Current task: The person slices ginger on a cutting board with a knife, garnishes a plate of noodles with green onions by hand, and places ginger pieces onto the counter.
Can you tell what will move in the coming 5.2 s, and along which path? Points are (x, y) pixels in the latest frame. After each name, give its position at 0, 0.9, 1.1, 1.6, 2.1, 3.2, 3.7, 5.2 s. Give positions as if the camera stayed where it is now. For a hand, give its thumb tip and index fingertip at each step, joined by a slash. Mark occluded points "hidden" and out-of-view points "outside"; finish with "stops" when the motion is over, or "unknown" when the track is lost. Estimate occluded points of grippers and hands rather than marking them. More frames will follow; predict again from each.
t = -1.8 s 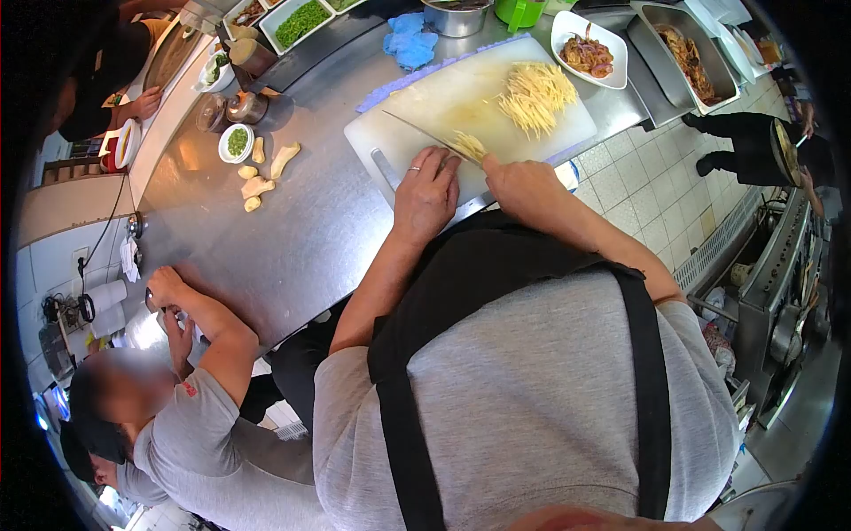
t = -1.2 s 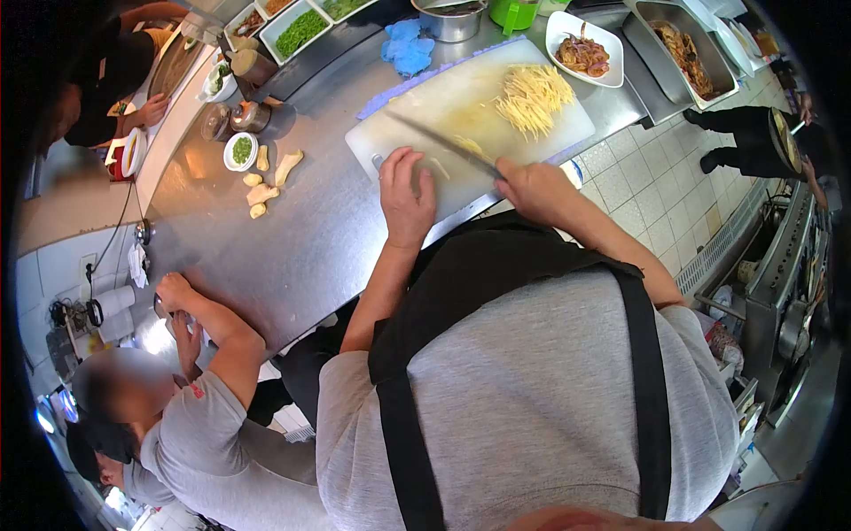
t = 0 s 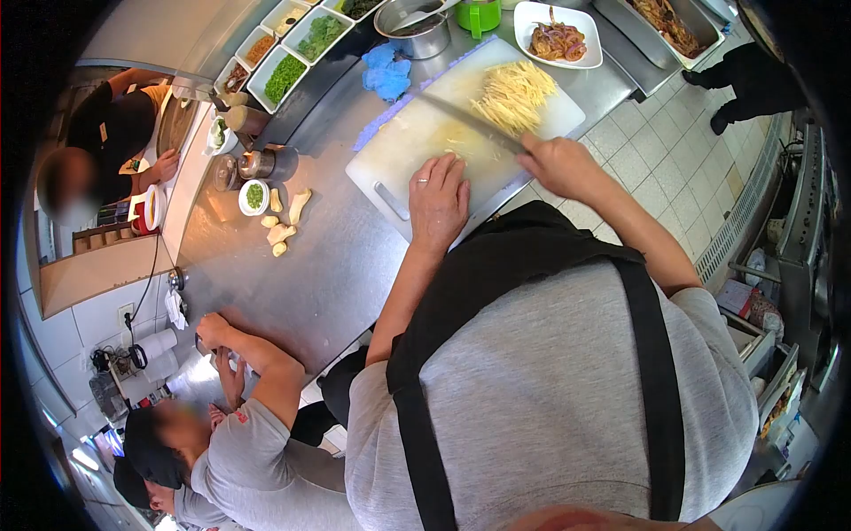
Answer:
black-handled chef's knife: (479, 126) (453, 147) (451, 148) (448, 149) (445, 147) (444, 150) (443, 144) (536, 117)
left hand: (465, 185)/(461, 163) (462, 185)/(459, 161) (463, 184)/(458, 162) (463, 183)/(458, 161) (460, 184)/(458, 161) (441, 178)/(436, 166) (442, 178)/(440, 166) (530, 112)/(526, 102)
right hand: (521, 160)/(530, 149) (499, 182)/(508, 172) (501, 182)/(510, 173) (501, 183)/(507, 175) (500, 174)/(501, 167) (501, 182)/(508, 172) (490, 170)/(497, 159) (567, 145)/(562, 134)

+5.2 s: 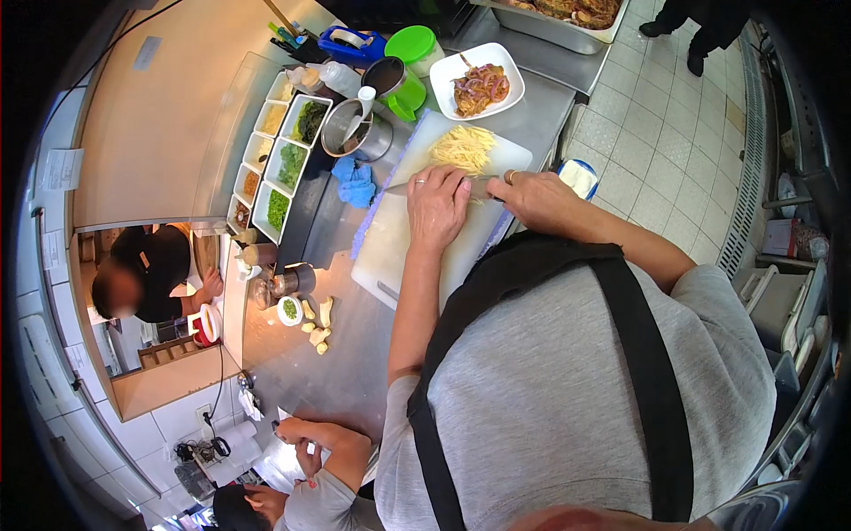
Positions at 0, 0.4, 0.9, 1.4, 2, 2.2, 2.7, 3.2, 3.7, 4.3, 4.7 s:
black-handled chef's knife: (473, 187) (462, 188) (470, 188) (468, 196) (465, 180) (444, 191) (436, 200) (437, 196) (439, 194) (440, 194) (424, 205)
left hand: (467, 184)/(462, 175) (437, 186)/(439, 184) (450, 181)/(449, 176) (438, 185)/(432, 166) (375, 248)/(377, 240) (378, 245)/(380, 237) (387, 245)/(388, 238) stops
right hand: (512, 200)/(503, 192) (523, 203)/(510, 192) (521, 207)/(507, 195) (510, 217)/(498, 206) (491, 216)/(487, 201) (478, 233)/(473, 215) (464, 245)/(465, 235) (461, 247)/(462, 231) (460, 245)/(459, 226) (458, 245)/(457, 225) (418, 269)/(416, 234)

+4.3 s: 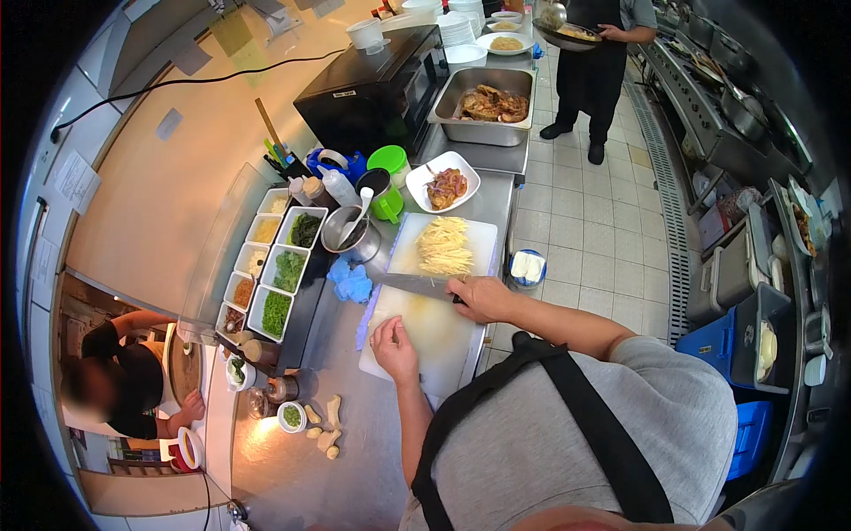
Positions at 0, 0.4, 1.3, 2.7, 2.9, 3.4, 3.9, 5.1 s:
left hand: (398, 324)/(399, 320) (397, 324)/(398, 319) (398, 323)/(399, 320) (409, 324)/(396, 315) (412, 324)/(398, 315) (409, 323)/(397, 315) (409, 321)/(399, 314) (325, 422)/(315, 420)
right hand: (458, 308)/(454, 291) (440, 312)/(432, 284) unknown

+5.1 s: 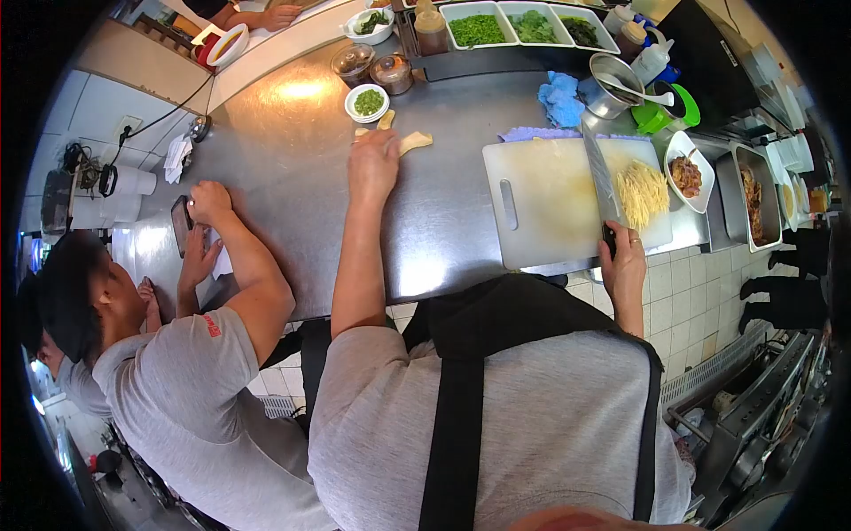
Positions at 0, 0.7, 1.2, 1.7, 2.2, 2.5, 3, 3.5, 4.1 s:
black-handled chef's knife: (605, 196) (598, 221) (592, 227) (586, 224) (585, 226) (576, 209) (582, 217) (582, 220) (582, 206)
long peeled ginger piece: (415, 141) (594, 200) (580, 205) stops
left hand: (396, 144)/(390, 131) (585, 198)/(600, 191) (579, 217)/(584, 196) stops
right hand: (605, 244)/(612, 223) (608, 268)/(615, 250) (613, 279)/(618, 270) (612, 282)/(621, 279) (613, 286)/(620, 284) (601, 265)/(610, 266) (612, 278)/(618, 273) (613, 280)/(618, 276) (606, 263)/(609, 256)

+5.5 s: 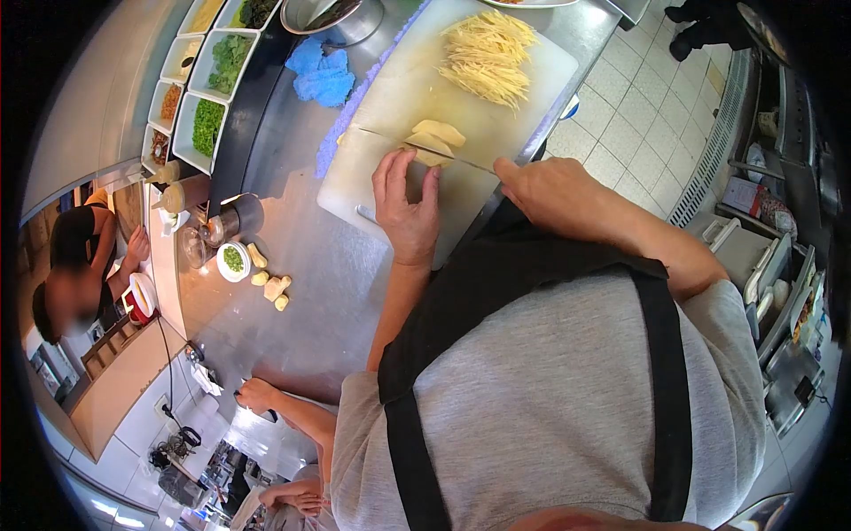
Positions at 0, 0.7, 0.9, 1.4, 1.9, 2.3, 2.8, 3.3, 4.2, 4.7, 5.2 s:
black-handled chef's knife: (436, 153) (451, 161) (449, 161) (428, 150) (448, 160) (441, 157) (432, 151) (447, 160) (438, 157) (439, 158) (424, 150)
right hand: (513, 190)/(516, 176) (527, 205)/(541, 190) (525, 204)/(538, 190) (494, 180)/(501, 170) (525, 204)/(539, 188) (516, 198)/(527, 183) (499, 183)/(507, 169) (524, 203)/(534, 187) (515, 200)/(525, 183) (514, 200)/(526, 183) (490, 183)/(499, 168)

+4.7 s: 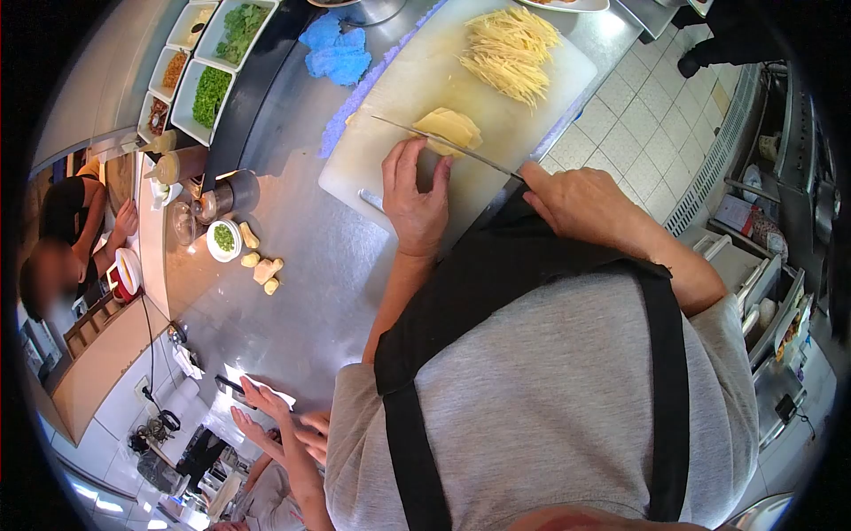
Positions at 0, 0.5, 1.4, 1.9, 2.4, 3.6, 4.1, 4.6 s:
black-handled chef's knife: (455, 147) (438, 138) (447, 145) (445, 145) (440, 136) (456, 151) (439, 141) (452, 148)
right hand: (527, 197)/(540, 181) (502, 178)/(512, 164) (518, 192)/(530, 178) (517, 188)/(516, 175) (495, 174)/(500, 159) (528, 199)/(541, 186) (497, 184)/(509, 170) (518, 194)/(529, 180)

